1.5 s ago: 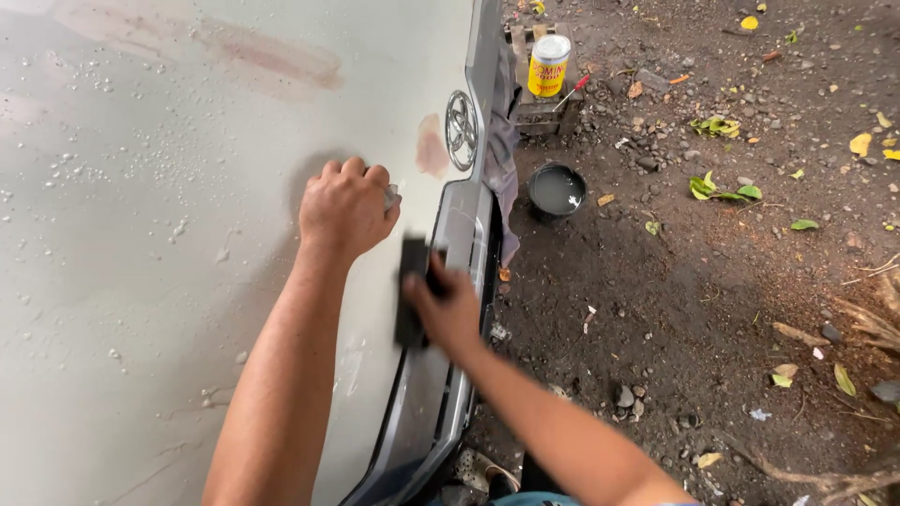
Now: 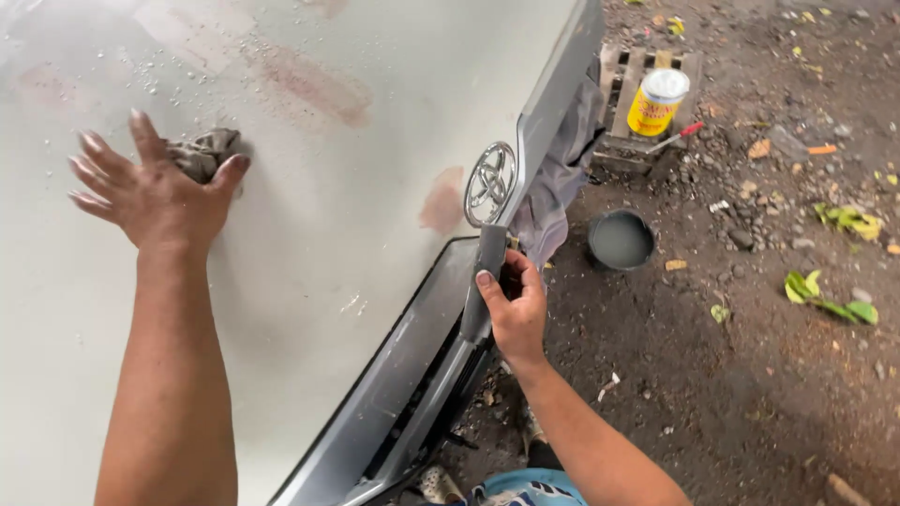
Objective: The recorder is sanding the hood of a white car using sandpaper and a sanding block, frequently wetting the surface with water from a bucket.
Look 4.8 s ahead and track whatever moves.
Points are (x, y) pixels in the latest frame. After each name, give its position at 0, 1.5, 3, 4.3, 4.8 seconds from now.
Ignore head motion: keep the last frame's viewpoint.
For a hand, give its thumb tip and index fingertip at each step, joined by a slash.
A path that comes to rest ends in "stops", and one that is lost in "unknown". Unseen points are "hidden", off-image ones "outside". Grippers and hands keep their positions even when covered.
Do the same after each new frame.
crumpled gray rag: (201, 155) (162, 210) stops
dark sanding block wrapped in sandpaper: (487, 281) (460, 277) (443, 282) (439, 296) (433, 292)
left hand: (247, 170)/(158, 125) (450, 288)/(444, 264) (416, 301)/(439, 292) (388, 301)/(424, 278) (405, 302)/(424, 278)
right hand: (480, 275)/(495, 255) (460, 309)/(456, 256) (447, 318)/(449, 267) (463, 324)/(445, 278) (431, 320)/(433, 267)

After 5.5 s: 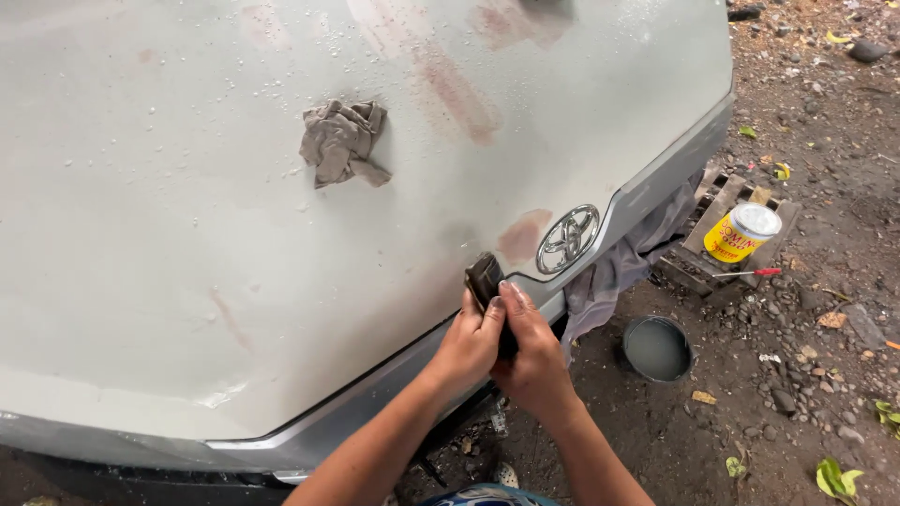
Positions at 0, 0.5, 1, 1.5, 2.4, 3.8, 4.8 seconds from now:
crumpled gray rag: (343, 142) (343, 142) (344, 135) (460, 163) (497, 155) (482, 140) (484, 129)
dark sanding block wrapped in sandpaper: (488, 295) (513, 303) (526, 256) (479, 268) (522, 247) (514, 252) (570, 205)
left hand: (497, 300)/(484, 277) (512, 308)/(493, 266) (372, 185)/(306, 88) (448, 173)/(433, 164) (487, 205)/(495, 152) (481, 157)/(477, 134) (482, 150)/(476, 127)
right hand: (491, 347)/(505, 284) (516, 331)/(507, 292) (514, 273)/(541, 245) (465, 281)/(504, 258) (516, 252)/(552, 238) (507, 263)/(551, 243) (541, 228)/(576, 216)

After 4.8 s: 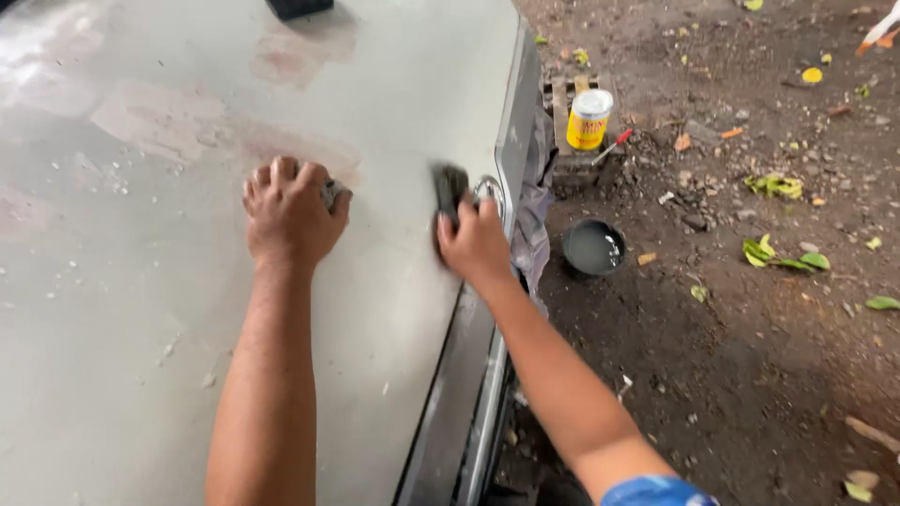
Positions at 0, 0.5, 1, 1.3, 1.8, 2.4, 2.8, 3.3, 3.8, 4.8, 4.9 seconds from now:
crumpled gray rag: (330, 194) (331, 191) (332, 194) (331, 178) (335, 184) (342, 180) (340, 179) (338, 188) stops
dark sanding block wrapped in sandpaper: (450, 201) (451, 215) (440, 268) (451, 215) (425, 271) (469, 188) (465, 185) (446, 219) (424, 287) (457, 226) (452, 228)
right hand: (438, 235)/(460, 206) (439, 242)/(464, 222) (437, 269)/(462, 238) (438, 241)/(467, 215) (430, 284)/(451, 247) (453, 218)/(479, 196) (451, 220)/(473, 193) (439, 248)/(460, 219) (434, 309)/(451, 273) (448, 267)/(464, 247) (445, 271)/(463, 248)

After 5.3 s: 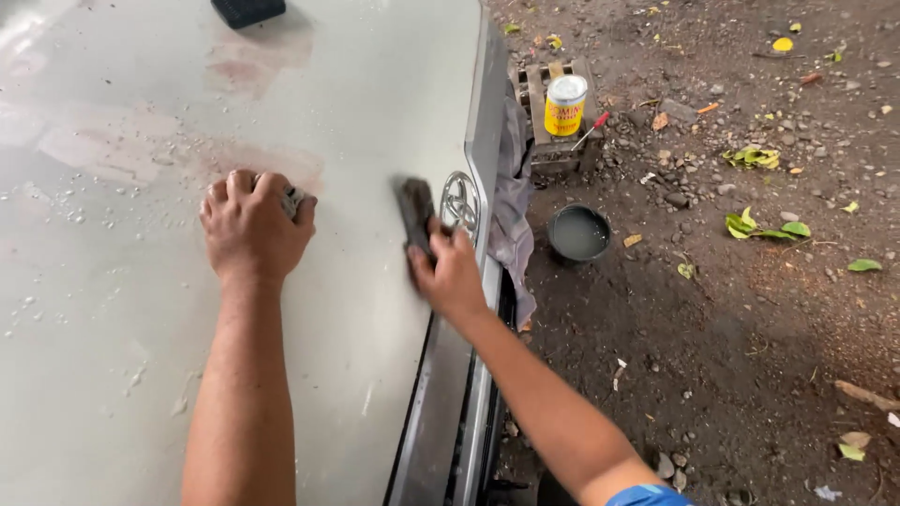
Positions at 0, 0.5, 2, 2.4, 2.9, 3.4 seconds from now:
crumpled gray rag: (291, 202) (288, 187) (286, 194) (288, 195) (282, 199) (274, 192)
dark sanding block wrapped in sandpaper: (418, 222) (413, 238) (415, 209) (408, 221) (408, 219) (393, 247)
left hand: (306, 202)/(281, 187) (302, 196)/(280, 180) (297, 198)/(272, 183) (296, 201)/(272, 188) (293, 202)/(268, 189) (288, 200)/(264, 187)
right hand: (414, 262)/(429, 236) (414, 283)/(433, 242) (408, 255)/(425, 241) (405, 272)/(422, 245) (404, 260)/(416, 256) (393, 291)/(410, 266)

